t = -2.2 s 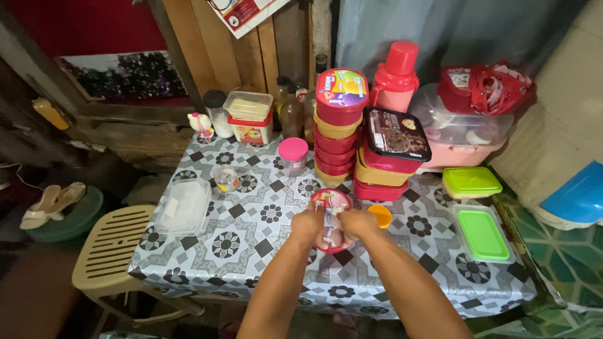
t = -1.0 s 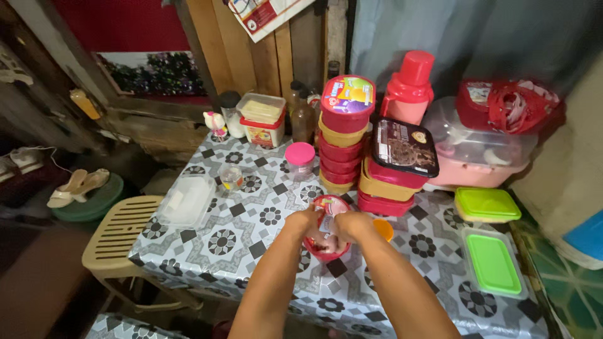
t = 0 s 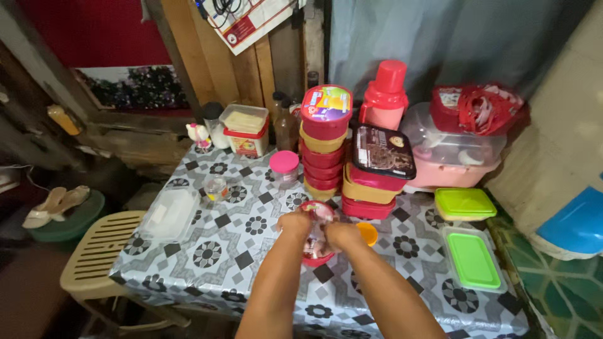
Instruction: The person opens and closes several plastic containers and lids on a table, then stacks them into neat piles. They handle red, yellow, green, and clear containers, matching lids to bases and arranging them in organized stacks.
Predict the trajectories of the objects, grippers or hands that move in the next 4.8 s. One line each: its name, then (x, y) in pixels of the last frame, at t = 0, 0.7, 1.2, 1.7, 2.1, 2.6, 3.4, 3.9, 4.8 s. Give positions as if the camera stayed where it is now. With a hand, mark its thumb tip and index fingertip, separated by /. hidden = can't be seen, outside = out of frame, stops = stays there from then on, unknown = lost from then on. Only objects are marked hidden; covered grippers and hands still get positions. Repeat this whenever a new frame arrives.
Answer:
red oval ice cream tub with printed lid: (317, 232) (315, 228) (317, 227) (319, 228) (320, 227) (320, 226) (318, 226) (304, 210) (306, 138)
left hand: (305, 223)/(302, 215) (306, 242)/(307, 209) (309, 245)/(306, 209) (310, 245)/(306, 210) (311, 244)/(303, 206) (312, 237)/(296, 203) (304, 227)/(300, 215) (282, 208)/(282, 198) (276, 149)/(272, 139)
right hand: (324, 257)/(327, 234) (324, 253)/(322, 226) (325, 251)/(321, 221) (325, 248)/(325, 221) (326, 249)/(327, 221) (329, 246)/(328, 220) (323, 246)/(333, 214) (321, 224)/(330, 205) (327, 159)/(333, 147)

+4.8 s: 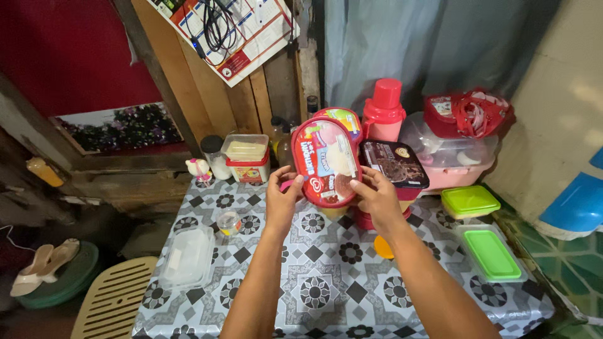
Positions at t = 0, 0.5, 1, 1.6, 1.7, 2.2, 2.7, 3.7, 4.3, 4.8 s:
red oval ice cream tub with printed lid: (326, 163) (335, 127) (341, 110) (339, 110) stops
left hand: (299, 177)/(291, 168) (325, 166)/(306, 142) (328, 136)/(313, 117) (328, 130)/(319, 118) (327, 131)/(320, 121) (324, 133)/(306, 124) (297, 164)/(281, 148) (256, 207)/(244, 193) (249, 223)/(230, 209) (245, 229)/(226, 212)
right hand: (354, 183)/(355, 169) (362, 144)/(362, 138) (360, 126)/(357, 119) (355, 127)/(356, 120) (354, 127)/(358, 119) (356, 136)/(370, 119) (349, 164)/(360, 144) (305, 201)/(310, 185) (280, 222)/(283, 207) (267, 232)/(270, 217)

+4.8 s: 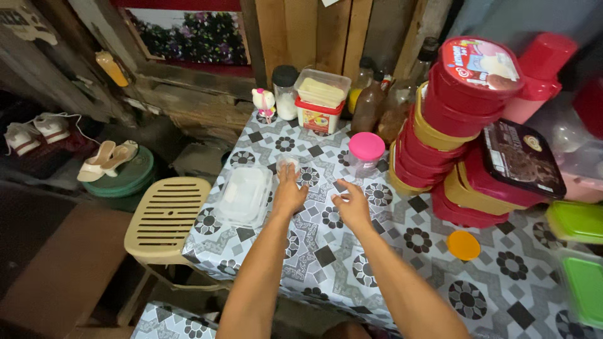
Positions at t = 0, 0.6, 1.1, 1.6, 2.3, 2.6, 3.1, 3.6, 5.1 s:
small clear plastic jar: (287, 168) (299, 179) (331, 197) (357, 203) (382, 220) (389, 221) (393, 224) stops
left hand: (307, 186)/(289, 163) (300, 190)/(302, 179) (331, 205)/(331, 203) (355, 213)/(354, 209) (381, 233)/(375, 222) (390, 238)/(386, 205) (394, 238)/(378, 207) (387, 243)/(374, 207) (387, 245)/(379, 212)
right hand: (333, 197)/(339, 181) (326, 203)/(331, 187) (358, 219)/(363, 202) (378, 224)/(385, 207) (389, 232)/(399, 211) (390, 235)/(401, 211) (389, 235)/(412, 214) (382, 239)/(407, 215) (386, 241)/(411, 217)

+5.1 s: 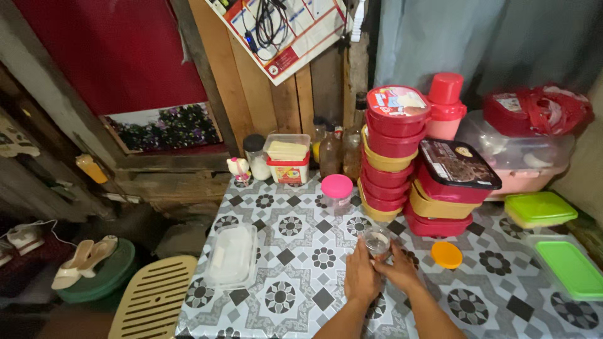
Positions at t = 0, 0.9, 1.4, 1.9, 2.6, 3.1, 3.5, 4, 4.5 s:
round orange jar lid: (447, 254) (447, 254) (447, 254) (447, 254) (440, 250) (440, 250) (432, 244) (420, 234) (400, 225)
left hand: (372, 264)/(358, 235) (372, 260)/(359, 237) (373, 259)/(355, 231) (376, 256)/(354, 230) (386, 250)/(364, 212) (385, 247)/(363, 216) (388, 248)/(375, 223) (393, 249)/(378, 224) (392, 249)/(380, 222)
right hand: (374, 264)/(390, 236) (372, 263)/(391, 236) (373, 260)/(392, 234) (373, 259)/(389, 231) (428, 262)/(441, 242) (434, 261)/(448, 239) (426, 258)/(436, 233) (416, 248)/(420, 225) (398, 240)/(397, 216)

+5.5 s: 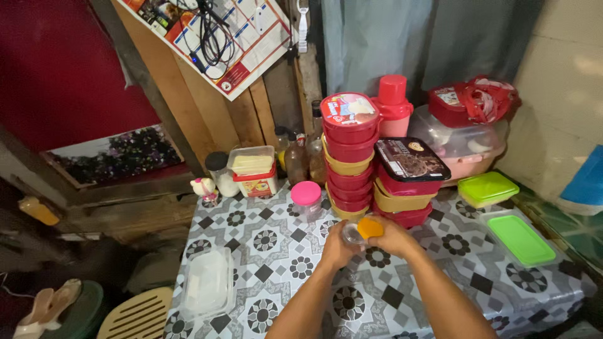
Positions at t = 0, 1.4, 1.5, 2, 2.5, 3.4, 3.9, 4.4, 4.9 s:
right hand: (368, 242)/(368, 217) (365, 248)/(360, 214) (365, 249)/(360, 216) (360, 247)/(362, 218) (357, 235)/(364, 227) stops

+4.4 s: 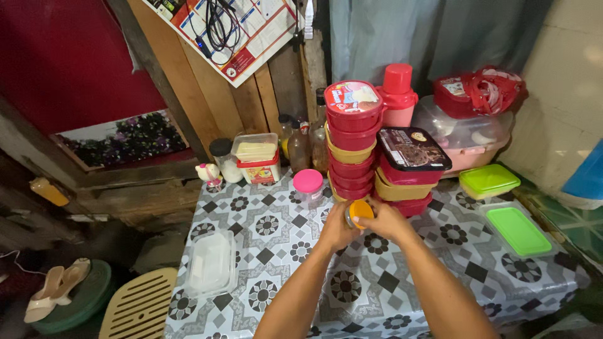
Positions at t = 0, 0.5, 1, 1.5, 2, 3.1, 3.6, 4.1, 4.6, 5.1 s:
right hand: (358, 222)/(364, 200) (355, 222)/(360, 203) (359, 227)/(361, 199) (354, 228)/(358, 193) (361, 214)/(369, 216) (354, 219)/(362, 204) (354, 229)/(359, 195) (358, 219)/(366, 204) (355, 229)/(361, 201) (353, 229)/(359, 206)

